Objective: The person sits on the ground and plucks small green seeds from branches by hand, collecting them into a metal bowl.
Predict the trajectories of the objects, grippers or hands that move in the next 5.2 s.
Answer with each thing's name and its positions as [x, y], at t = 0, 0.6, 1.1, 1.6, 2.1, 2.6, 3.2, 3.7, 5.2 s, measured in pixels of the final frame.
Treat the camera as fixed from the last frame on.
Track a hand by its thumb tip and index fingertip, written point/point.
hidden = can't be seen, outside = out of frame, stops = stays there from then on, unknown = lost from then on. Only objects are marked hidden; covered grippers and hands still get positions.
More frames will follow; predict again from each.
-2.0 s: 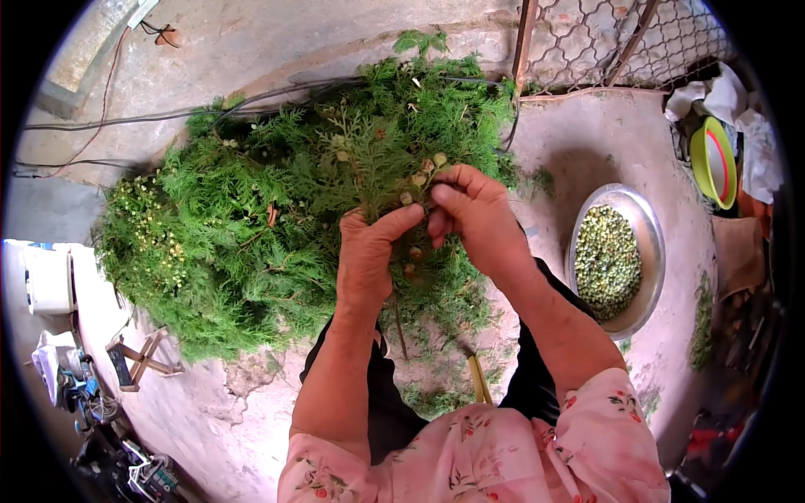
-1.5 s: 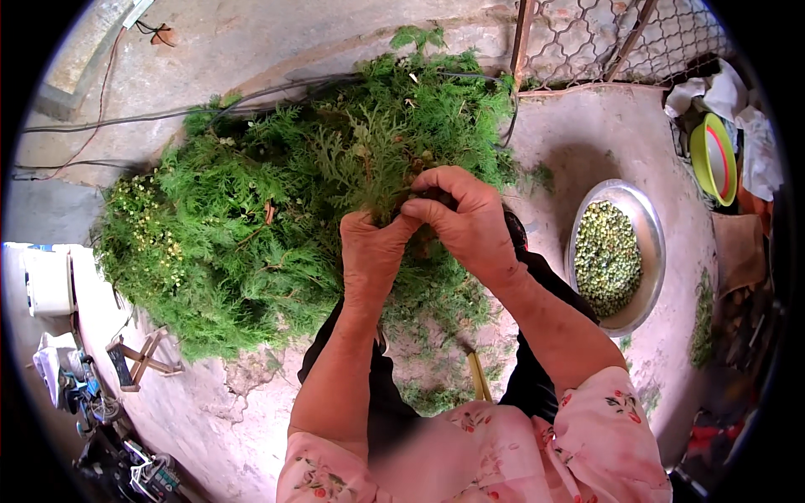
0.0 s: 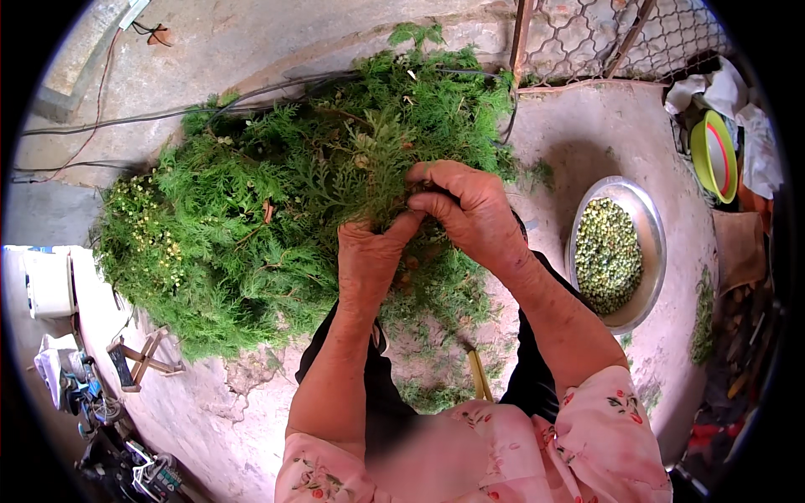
green cypress branch with seeds: [371, 182] [370, 181] [384, 184] [380, 187] [405, 198] [383, 192] [388, 196] stops
left hand: [417, 207]/[412, 193] [413, 208]/[405, 188] [431, 215]/[425, 195] [427, 218]/[425, 199] [440, 231]/[431, 208] [407, 215]/[406, 205] [425, 227]/[414, 203] [430, 229]/[420, 204] [412, 212]/[408, 202]
right hand: [420, 196]/[422, 182] [482, 139]/[471, 143] [442, 172]/[435, 170] [433, 170]/[428, 184] [456, 144]/[462, 166] [460, 171]/[441, 188] [484, 151]/[475, 157] [445, 204]/[441, 190] [464, 193]/[462, 201]

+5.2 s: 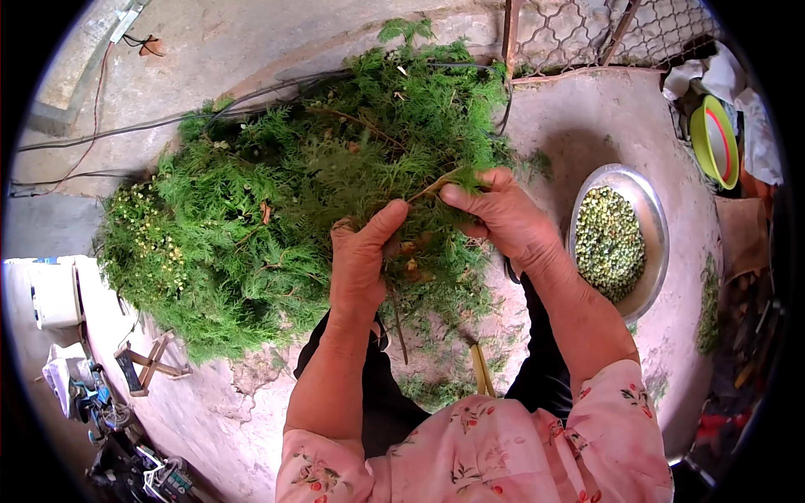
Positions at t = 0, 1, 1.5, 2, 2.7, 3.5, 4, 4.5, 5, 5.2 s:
green cypress branch with seeds: [375, 195] [381, 195] [391, 193] [385, 194] [399, 239] [454, 378] [469, 359] [462, 351] [474, 346] [480, 335]
handful of small green seeds: hidden hidden hidden [487, 192] [524, 281] [554, 390] [543, 363] [526, 360] [571, 365] [588, 366]
left hand: [399, 206]/[395, 197] [386, 198]/[404, 188] [412, 204]/[415, 197] [407, 202]/[411, 203] [419, 245]/[420, 252] [471, 393]/[482, 381] [495, 368]/[485, 361] [491, 361]/[482, 357] [497, 357]/[487, 363] [489, 349]/[483, 351]
right hand: [450, 185]/[449, 193] [441, 200]/[431, 200] [437, 205]/[434, 194] [490, 155]/[481, 166] [448, 282]/[451, 264] [568, 369]/[559, 352] [520, 380]/[524, 344] [498, 370]/[510, 348] [594, 298]/[591, 299] [597, 340]/[593, 337]

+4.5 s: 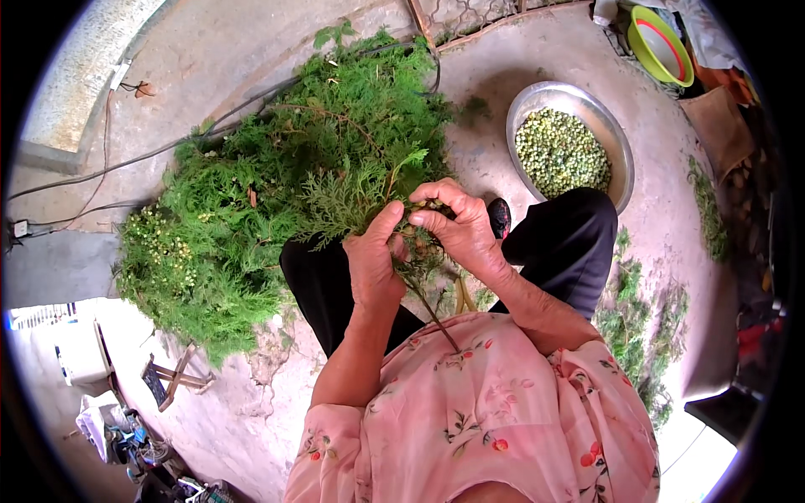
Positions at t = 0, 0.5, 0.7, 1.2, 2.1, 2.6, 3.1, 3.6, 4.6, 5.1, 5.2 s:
green cypress branch with seeds: [369, 201] [372, 190] [376, 182] [385, 186] [390, 184] [384, 183] [388, 180] [384, 178] [376, 157] [371, 161] [379, 162]
handful of small green seeds: [435, 206] [479, 198] [497, 195] [449, 218] hidden hidden hidden hidden hidden hidden hidden
left hand: [396, 205]/[393, 211] [395, 196]/[395, 211] [386, 190]/[389, 202] [395, 200]/[394, 218] [418, 198]/[413, 196] [410, 197]/[407, 194] [418, 191]/[419, 190] [420, 195]/[421, 199] [348, 162]/[394, 149] [382, 174]/[391, 167] [396, 177]/[399, 167]
right hand: [412, 220]/[414, 196] [490, 148]/[488, 150] [489, 164]/[485, 164] [437, 196]/[428, 186] [449, 183]/[444, 181] [610, 115]/[591, 113] [539, 138]/[529, 134] [432, 203]/[437, 187] [629, 137]/[626, 142] [639, 138]/[630, 144] [640, 140]/[635, 143]

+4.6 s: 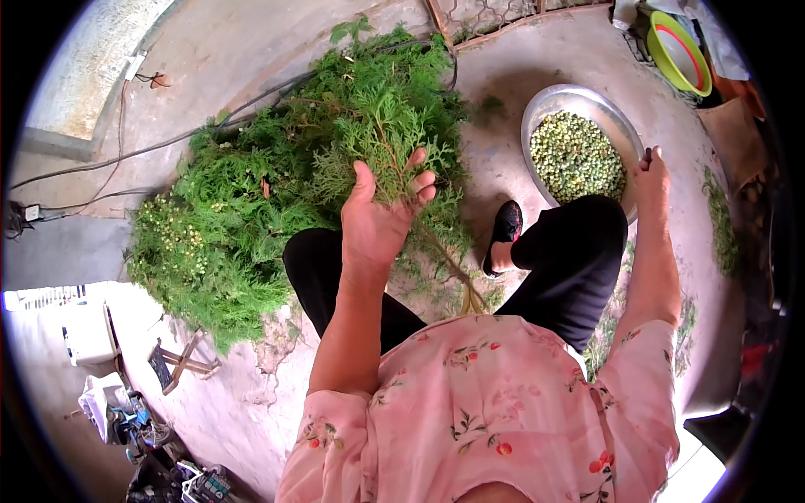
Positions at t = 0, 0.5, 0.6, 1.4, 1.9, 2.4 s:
green cypress branch with seeds: [384, 157] [378, 161] [385, 163] [430, 198] [419, 207] [417, 221]
left hand: [355, 162]/[402, 150] [388, 175]/[398, 168] [402, 179]/[406, 168] [403, 221]/[408, 209] [378, 223]/[384, 199] [380, 234]/[387, 208]
right hand: [643, 144]/[639, 149] [652, 146]/[643, 152] [653, 148]/[649, 151] [459, 178]/[454, 167] [513, 154]/[510, 153] [443, 219]/[438, 214]

